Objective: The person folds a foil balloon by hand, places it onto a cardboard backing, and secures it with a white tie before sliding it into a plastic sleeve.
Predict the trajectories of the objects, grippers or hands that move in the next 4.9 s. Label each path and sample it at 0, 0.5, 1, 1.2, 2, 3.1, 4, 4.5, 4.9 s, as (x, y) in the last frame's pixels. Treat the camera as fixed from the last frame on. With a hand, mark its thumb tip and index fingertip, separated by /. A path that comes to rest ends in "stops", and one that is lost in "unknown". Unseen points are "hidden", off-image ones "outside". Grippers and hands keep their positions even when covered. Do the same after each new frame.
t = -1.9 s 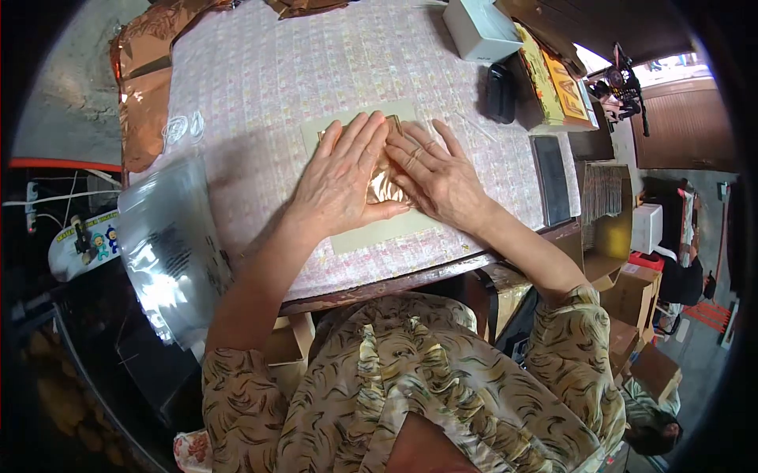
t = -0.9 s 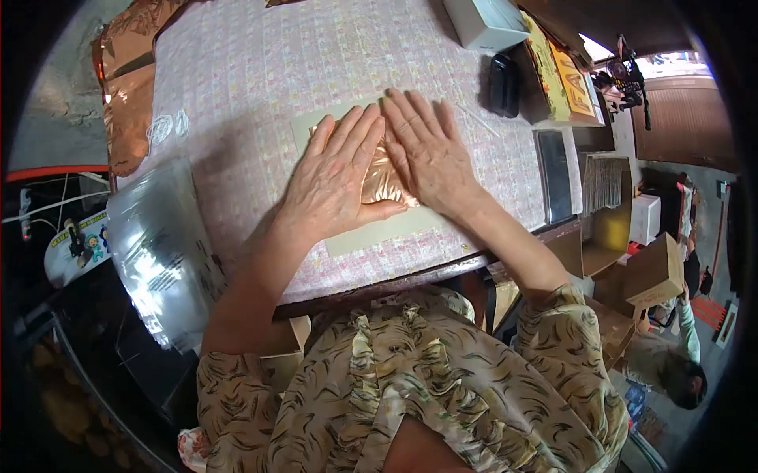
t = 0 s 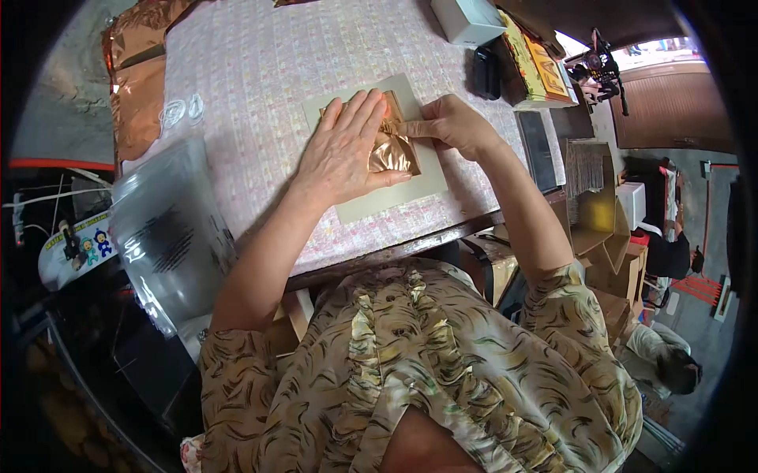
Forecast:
folded copper foil balloon: (381, 140) (380, 141) (429, 116) (467, 115) (432, 128) (443, 170) (383, 138) (379, 139) (385, 141)
beige cardboard backing card: (377, 151) (378, 149) (425, 124) (453, 131) (427, 137) (439, 175) (379, 142) (377, 145) (375, 148)
left hand: (404, 177)/(378, 97) (404, 160)/(373, 86) (392, 104)/(398, 104) (434, 107)/(443, 104) (393, 130)/(400, 128) (445, 97)/(442, 80) (389, 141)/(396, 103) stops
right hand: (402, 127)/(407, 129) (407, 137)/(406, 133) (456, 124)/(444, 117) (490, 131)/(460, 112) (470, 131)/(459, 122) (474, 176)/(469, 174) (405, 133)/(406, 133) (405, 134)/(398, 128) (428, 132)/(426, 122)

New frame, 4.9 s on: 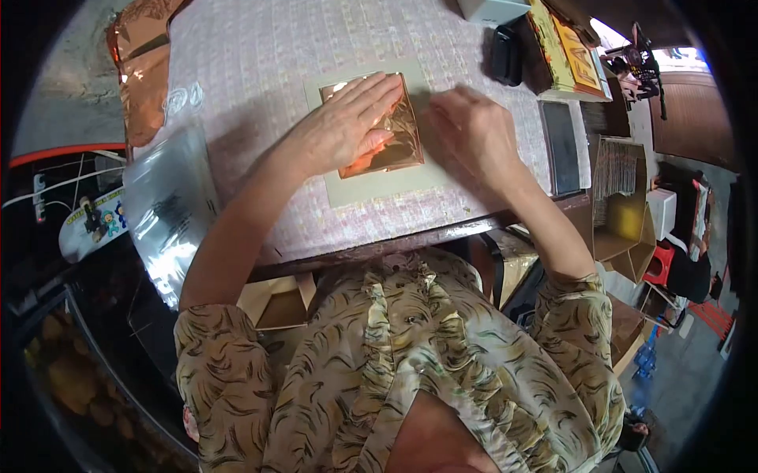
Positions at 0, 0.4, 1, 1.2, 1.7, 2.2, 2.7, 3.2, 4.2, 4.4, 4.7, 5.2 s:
left hand: (387, 133)/(398, 85) (383, 124)/(400, 86) (398, 134)/(406, 86) (398, 134)/(405, 85) (398, 133)/(402, 88) (403, 136)/(404, 91) (407, 140)/(404, 89) (408, 143)/(404, 88) (410, 147)/(404, 87) unknown
right hand: (431, 120)/(430, 109) (411, 154)/(399, 141) (479, 27)/(478, 18) outside outside (440, 204)/(439, 193) (424, 206)/(424, 198) (424, 210)/(427, 205) (420, 209)/(428, 206) (419, 205)/(425, 204) (413, 203)/(420, 200) (420, 207)/(426, 205)

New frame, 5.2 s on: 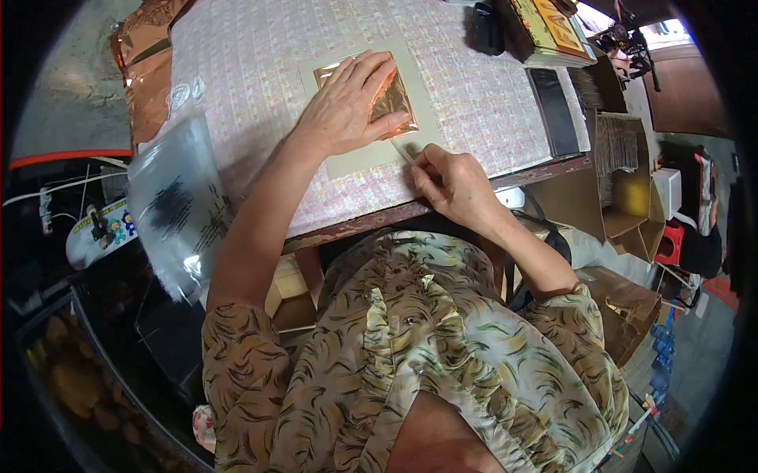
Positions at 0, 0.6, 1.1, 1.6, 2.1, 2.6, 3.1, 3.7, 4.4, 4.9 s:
folded copper foil balloon: (378, 101) (378, 101) (378, 101) (378, 101) (378, 101) (378, 101) (378, 101) (376, 98) (376, 89) (400, 76)
beige cardboard backing card: (368, 110) (368, 110) (368, 110) (368, 110) (368, 110) (368, 110) (368, 110) (373, 106) (377, 95) (398, 83)
right hand: (418, 172)/(425, 170) (414, 170)/(419, 165) (411, 168)/(417, 160) (426, 167)/(431, 160) (411, 117)/(401, 95) (394, 95)/(389, 64) (420, 70)/(418, 56) (395, 89)/(398, 86) (410, 86)/(414, 91) (441, 90)/(433, 87)

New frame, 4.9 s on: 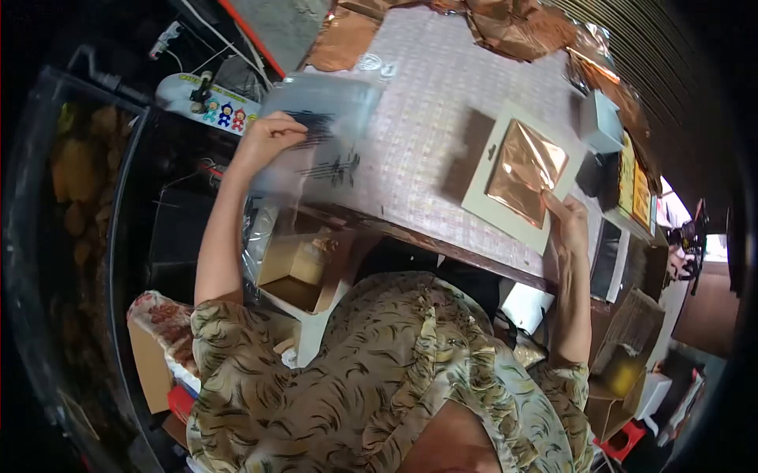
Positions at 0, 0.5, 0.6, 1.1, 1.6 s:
folded copper foil balloon: (526, 171) (518, 184) (519, 185) (541, 203) (559, 205)
beige cardboard backing card: (521, 175) (513, 189) (516, 190) (538, 205) (555, 207)
clear plastic sleeve: (317, 136) (310, 149) (310, 145) (401, 139) (461, 130)
left hand: (300, 139)/(304, 130) (306, 145)/(306, 136) (309, 132)/(307, 125) (404, 108)/(396, 107) (424, 93)/(425, 98)
right hand: (546, 197)/(541, 192) (535, 208)/(533, 202) (538, 209)/(536, 204) (560, 225)/(558, 223) (574, 229)/(571, 226)

